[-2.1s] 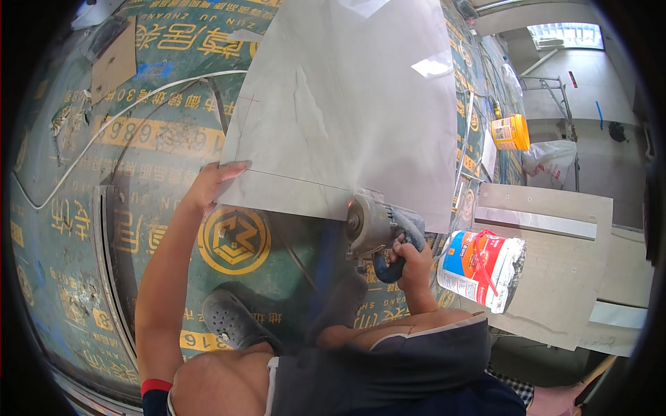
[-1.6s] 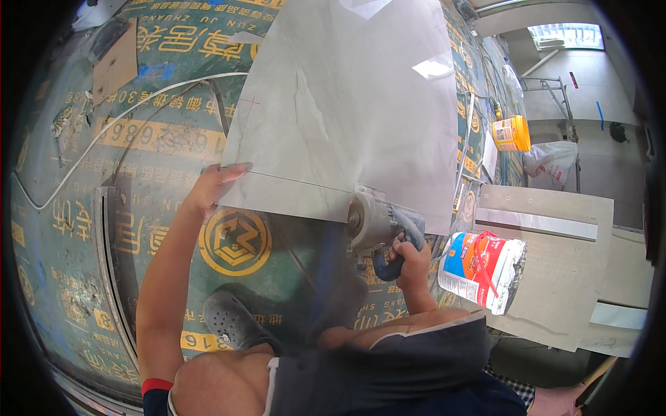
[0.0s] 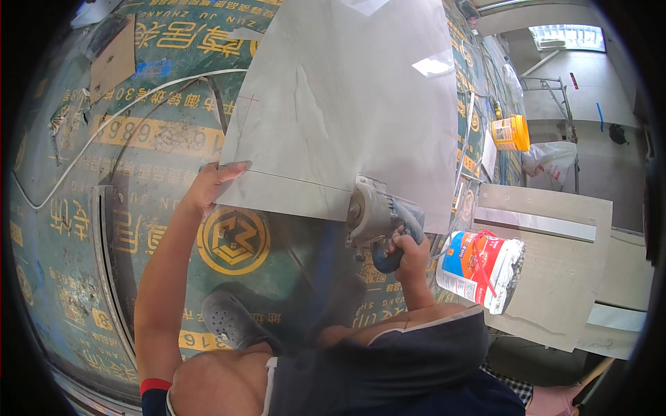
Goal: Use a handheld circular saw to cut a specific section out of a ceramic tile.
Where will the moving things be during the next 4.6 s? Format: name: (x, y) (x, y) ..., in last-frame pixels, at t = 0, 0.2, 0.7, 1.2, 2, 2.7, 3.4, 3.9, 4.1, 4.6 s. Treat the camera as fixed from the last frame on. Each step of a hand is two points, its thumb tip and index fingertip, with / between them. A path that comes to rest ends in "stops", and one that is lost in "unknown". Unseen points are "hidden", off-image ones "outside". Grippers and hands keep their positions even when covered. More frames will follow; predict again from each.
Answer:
handheld circular saw: hidden (386, 215) (400, 231) (408, 233) (396, 213) (376, 178) (325, 120) (311, 52) (282, 35) (230, 46)
long rectangular tile offcut: (285, 197) (289, 191) (294, 194) (259, 224) (242, 235) stops
left hand: (243, 167)/(248, 168) (245, 161)/(250, 162) (248, 181)/(249, 170) (218, 209)/(220, 199) (187, 184)/(186, 188) (216, 175)/(218, 175) (219, 196)/(212, 208) (247, 155)/(243, 171) (255, 157)/(252, 170) (242, 160)/(248, 170)

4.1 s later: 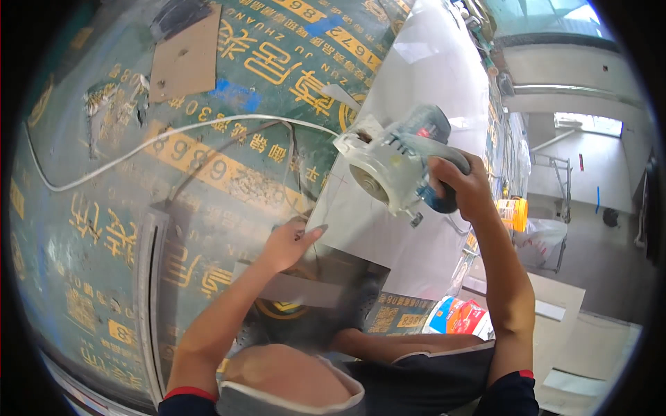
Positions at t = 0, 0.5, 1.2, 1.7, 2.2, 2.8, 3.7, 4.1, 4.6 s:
handheld circular saw: (401, 162) (343, 138) (338, 136) (333, 138) (333, 140) (335, 141) (339, 144) (340, 140) (388, 140)
left hand: (321, 233)/(309, 238) (312, 235)/(306, 237) (314, 236)/(305, 241) (312, 236)/(305, 239) (315, 236)/(305, 242) (315, 237)/(305, 242) (314, 236)/(306, 240) (313, 235)/(307, 237) (308, 238)/(300, 245)
right hand: (433, 160)/(432, 173) (366, 141)/(367, 141) (359, 137)/(360, 139) (353, 141)/(356, 141) (352, 140)/(355, 140) (354, 139)/(356, 140) (359, 144)/(361, 145) (363, 144)/(363, 143) (432, 149)/(423, 148)

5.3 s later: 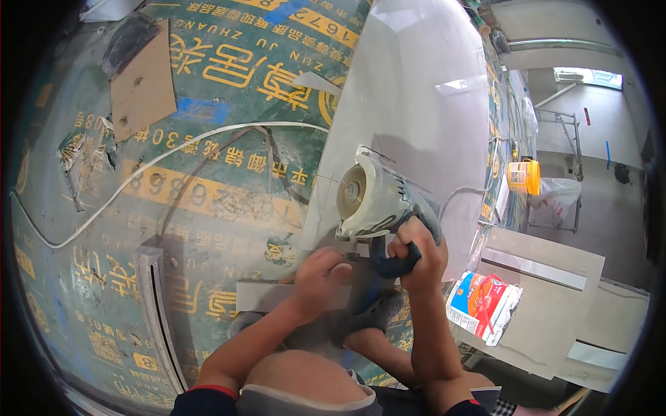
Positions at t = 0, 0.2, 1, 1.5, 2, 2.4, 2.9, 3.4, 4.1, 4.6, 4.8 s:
handheld circular saw: (383, 208) (378, 208) (369, 214) (369, 211) (365, 209) (363, 206) (362, 207) stops
left hand: (348, 265)/(340, 270) (346, 255)/(337, 263) (340, 261)/(332, 266) (338, 256)/(331, 265) (340, 253)/(332, 261) (340, 251)/(330, 260) (340, 250)/(331, 259) (339, 251)/(331, 261) (340, 251)/(332, 262) (339, 253)/(331, 264) (338, 257)/(330, 263)
right hand: (416, 226)/(410, 237) (408, 224)/(399, 236) (403, 223)/(393, 236) (404, 216)/(396, 227) (404, 208)/(397, 217) stops

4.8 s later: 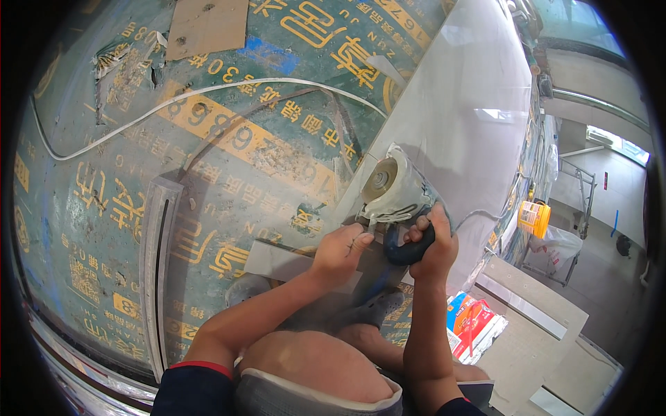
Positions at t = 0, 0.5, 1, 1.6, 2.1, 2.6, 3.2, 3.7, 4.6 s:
handheld circular saw: (402, 199) (402, 200) (402, 201) (399, 205) (397, 208) (394, 211) (393, 216) (390, 222) (386, 232)
left hand: (370, 239)/(357, 244) (369, 235)/(357, 245) (367, 236)/(354, 247) (366, 241)/(353, 251) (363, 244)/(351, 254) (361, 248)/(351, 255) (363, 255)/(349, 263) (358, 260)/(347, 267) (354, 268)/(342, 276)

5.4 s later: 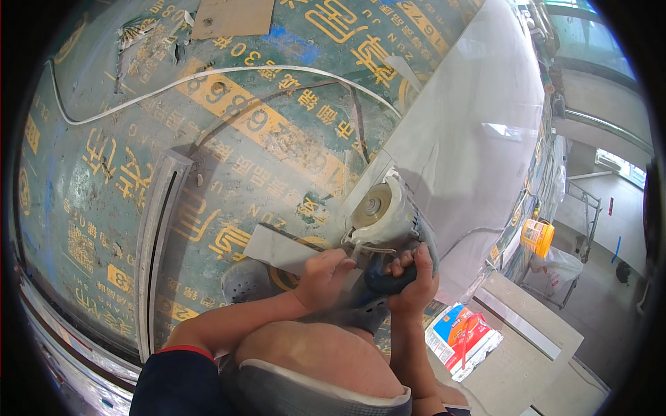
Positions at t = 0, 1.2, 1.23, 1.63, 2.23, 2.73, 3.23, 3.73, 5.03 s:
handheld circular saw: (390, 227) (387, 226) (388, 227) (385, 226) (434, 232) (495, 286) (493, 342) outside (459, 313)
left hand: (352, 261)/(342, 267) (349, 259)/(338, 268) (349, 259)/(338, 268) (348, 257)/(339, 266) (344, 257)/(342, 259) (346, 185)/(337, 192) (354, 186)/(352, 181) (351, 183)/(353, 179) (115, 199)/(104, 131)
right hand: (424, 248)/(416, 255) (419, 249)/(411, 257) (418, 249)/(410, 257) (420, 253)/(406, 263) (480, 261)/(467, 258) (542, 295)/(527, 298) (522, 355)/(513, 357) outside (468, 331)/(464, 325)

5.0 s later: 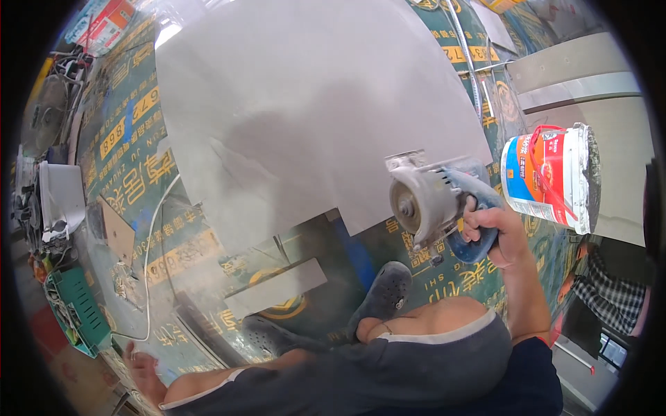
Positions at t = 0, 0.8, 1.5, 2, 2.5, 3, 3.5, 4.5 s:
handheld circular saw: (439, 205) (379, 206) (377, 200) (372, 202) (368, 202) (369, 201) (376, 205) (380, 206)
left hand: (144, 353)/(128, 340) (274, 324)/(282, 337) (273, 323)/(278, 331) stops
right hand: (479, 215)/(472, 208) (423, 230)/(417, 216) (421, 220)/(414, 208) (416, 223)/(409, 211) (412, 222)/(403, 211) (416, 219)/(403, 207) (422, 224)/(416, 212) (417, 231)/(413, 216)

